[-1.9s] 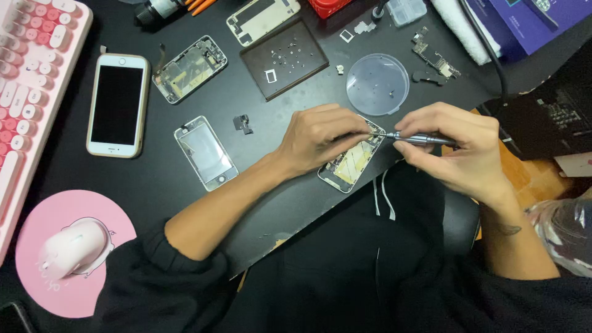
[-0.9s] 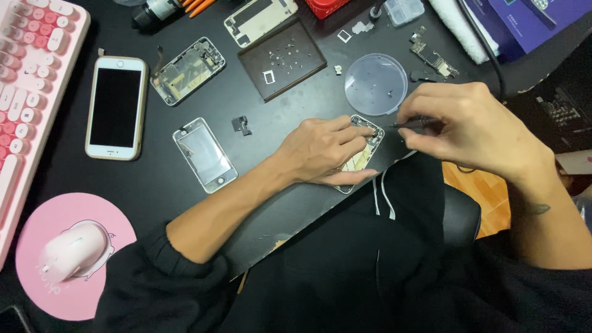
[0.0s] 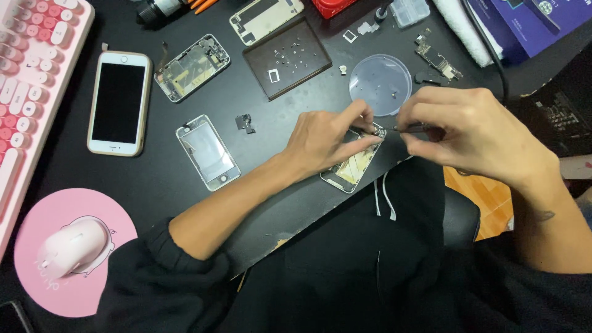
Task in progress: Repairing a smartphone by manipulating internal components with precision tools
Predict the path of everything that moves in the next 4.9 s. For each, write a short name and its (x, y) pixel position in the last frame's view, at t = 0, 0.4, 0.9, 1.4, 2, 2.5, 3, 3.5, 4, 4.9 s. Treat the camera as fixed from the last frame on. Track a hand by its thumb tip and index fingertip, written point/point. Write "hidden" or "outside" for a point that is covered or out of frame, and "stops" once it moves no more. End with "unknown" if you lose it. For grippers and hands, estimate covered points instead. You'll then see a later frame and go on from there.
silver precision screwdriver: (421, 129) (421, 133) (419, 136) (418, 137) (417, 134) (416, 134) (418, 120) (409, 122) (407, 122) (395, 114)
left hand: (380, 143)/(364, 119) (379, 138)/(378, 132) (378, 136)/(378, 134) (377, 137)/(377, 136) (376, 138)/(377, 134) (377, 138)/(377, 134) (383, 151)/(360, 128) (382, 157)/(355, 145) stops
right hand: (402, 140)/(406, 133) (400, 144)/(402, 136) (398, 146)/(400, 138) (399, 149)/(396, 139) (397, 147)/(393, 134) (396, 147)/(390, 134) (405, 135)/(402, 118) (397, 134)/(392, 123) (393, 136)/(389, 121) (380, 129)/(392, 112)

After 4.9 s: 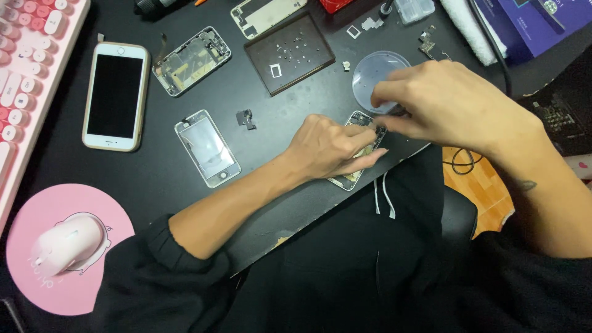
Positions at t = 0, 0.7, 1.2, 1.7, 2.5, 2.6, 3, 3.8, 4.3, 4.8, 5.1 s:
left hand: (382, 151)/(358, 141) (382, 150)/(361, 140) (382, 155)/(357, 145) (381, 154)/(362, 140) (381, 153)/(363, 139) (381, 153)/(356, 145) (381, 153)/(358, 143) (382, 152)/(355, 146) (381, 153)/(360, 143) (382, 157)/(358, 146) (380, 167)/(357, 173)
right hand: (382, 126)/(395, 109) (379, 124)/(386, 101) (375, 136)/(372, 93) (400, 132)/(370, 102) (395, 127)/(369, 104) (376, 125)/(373, 92) (380, 123)/(374, 93) (383, 126)/(377, 99) (376, 118)/(378, 97) (379, 127)/(374, 98) (396, 133)/(381, 109)

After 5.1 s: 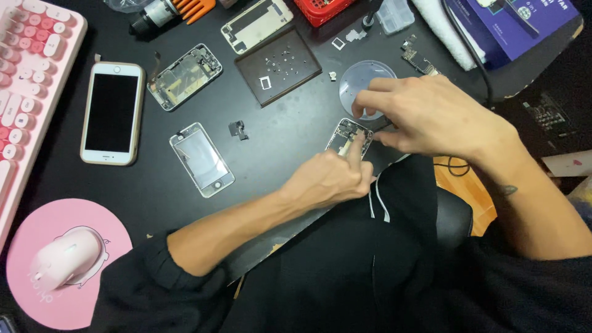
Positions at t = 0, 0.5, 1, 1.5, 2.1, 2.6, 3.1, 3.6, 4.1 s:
opened smartphone chassis with metal frame: (345, 151) (345, 151) (345, 150) (347, 151) (346, 154) (341, 156) (366, 150) (373, 166) (369, 177)
silver precision screwdriver: (386, 127) (382, 120) (380, 120) (393, 115) (416, 46) (376, 47) (379, 56) stops
small black phone component: hidden hidden hidden hidden (409, 83) hidden hidden hidden (402, 128)
left hand: (370, 171)/(348, 177) (365, 170)/(348, 173) (368, 172)/(348, 173) (369, 170)/(345, 175) (359, 171)/(329, 131) (345, 178)/(328, 139) (369, 138)/(372, 115) (378, 155)/(397, 129) (381, 159)/(395, 132)
right hand: (382, 138)/(367, 115) (385, 133)/(378, 119) (381, 130)/(375, 115) (371, 126)/(385, 105) (410, 55)/(423, 43) (372, 55)/(380, 44) (392, 99)/(387, 92) (385, 94)/(387, 96) (408, 127)/(415, 124)

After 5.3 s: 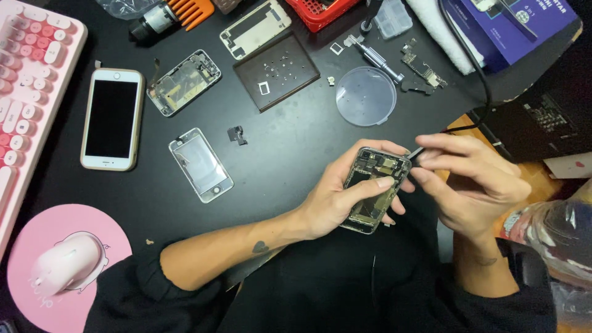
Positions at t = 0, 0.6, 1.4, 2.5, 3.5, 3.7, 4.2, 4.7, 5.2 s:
opened smartphone chassis with metal frame: (374, 190) (370, 191) (369, 192) (366, 201) (366, 199) (365, 199) (364, 197) (366, 199) (368, 194)
small black phone component: (414, 154) (399, 171) (393, 167) (392, 177) (388, 172) (386, 171) (384, 170) stops
left hand: (389, 182)/(401, 154) (386, 173)/(400, 156) (374, 162)/(396, 158) (384, 169)/(394, 169) (380, 165)/(391, 166) (378, 164)/(391, 164) (376, 163)/(387, 164) (364, 160)/(384, 158) (364, 164)/(386, 160)
right hand: (413, 164)/(423, 162) (392, 177)/(408, 179) (388, 171)/(398, 168) (377, 174)/(392, 162) (384, 177)/(400, 172) (383, 177)/(397, 171) (385, 175)/(387, 169) (386, 169)/(388, 167) (389, 170)/(390, 166)

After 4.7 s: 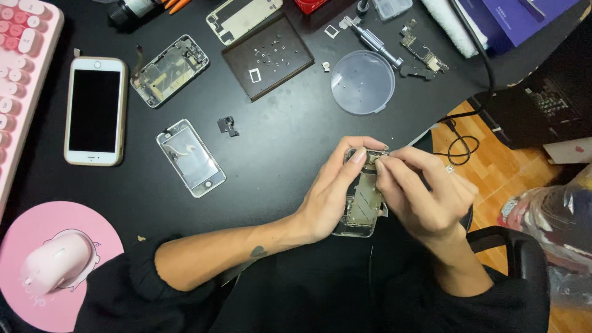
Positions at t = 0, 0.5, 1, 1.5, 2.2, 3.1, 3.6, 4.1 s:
opened smartphone chassis with metal frame: (362, 193) (364, 188) (369, 176) (367, 174) (370, 169) (369, 169) stops
left hand: (360, 152)/(380, 150) (359, 157)/(383, 151) (364, 181)/(374, 149) (369, 176)/(369, 150) (372, 180)/(373, 155) (370, 180)/(373, 154) (372, 179)/(374, 154) (369, 171)/(370, 151)

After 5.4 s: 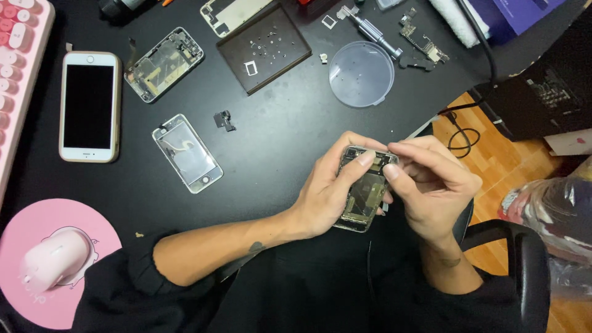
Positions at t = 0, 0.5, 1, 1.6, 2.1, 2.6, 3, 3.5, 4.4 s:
left hand: (372, 155)/(382, 153) (375, 158)/(381, 156) (375, 163)/(383, 160) (373, 171)/(385, 164) (374, 175)/(382, 170) (376, 176)/(383, 171) (374, 167)/(382, 169) (371, 166)/(379, 168) (364, 168)/(377, 169)
right hand: (388, 164)/(391, 148) (386, 164)/(387, 151) (388, 167)/(389, 154) (391, 168)/(393, 157) (391, 168)/(395, 159) (392, 167)/(396, 159) (397, 168)/(396, 158) (389, 167)/(393, 156) (383, 160)/(386, 157)

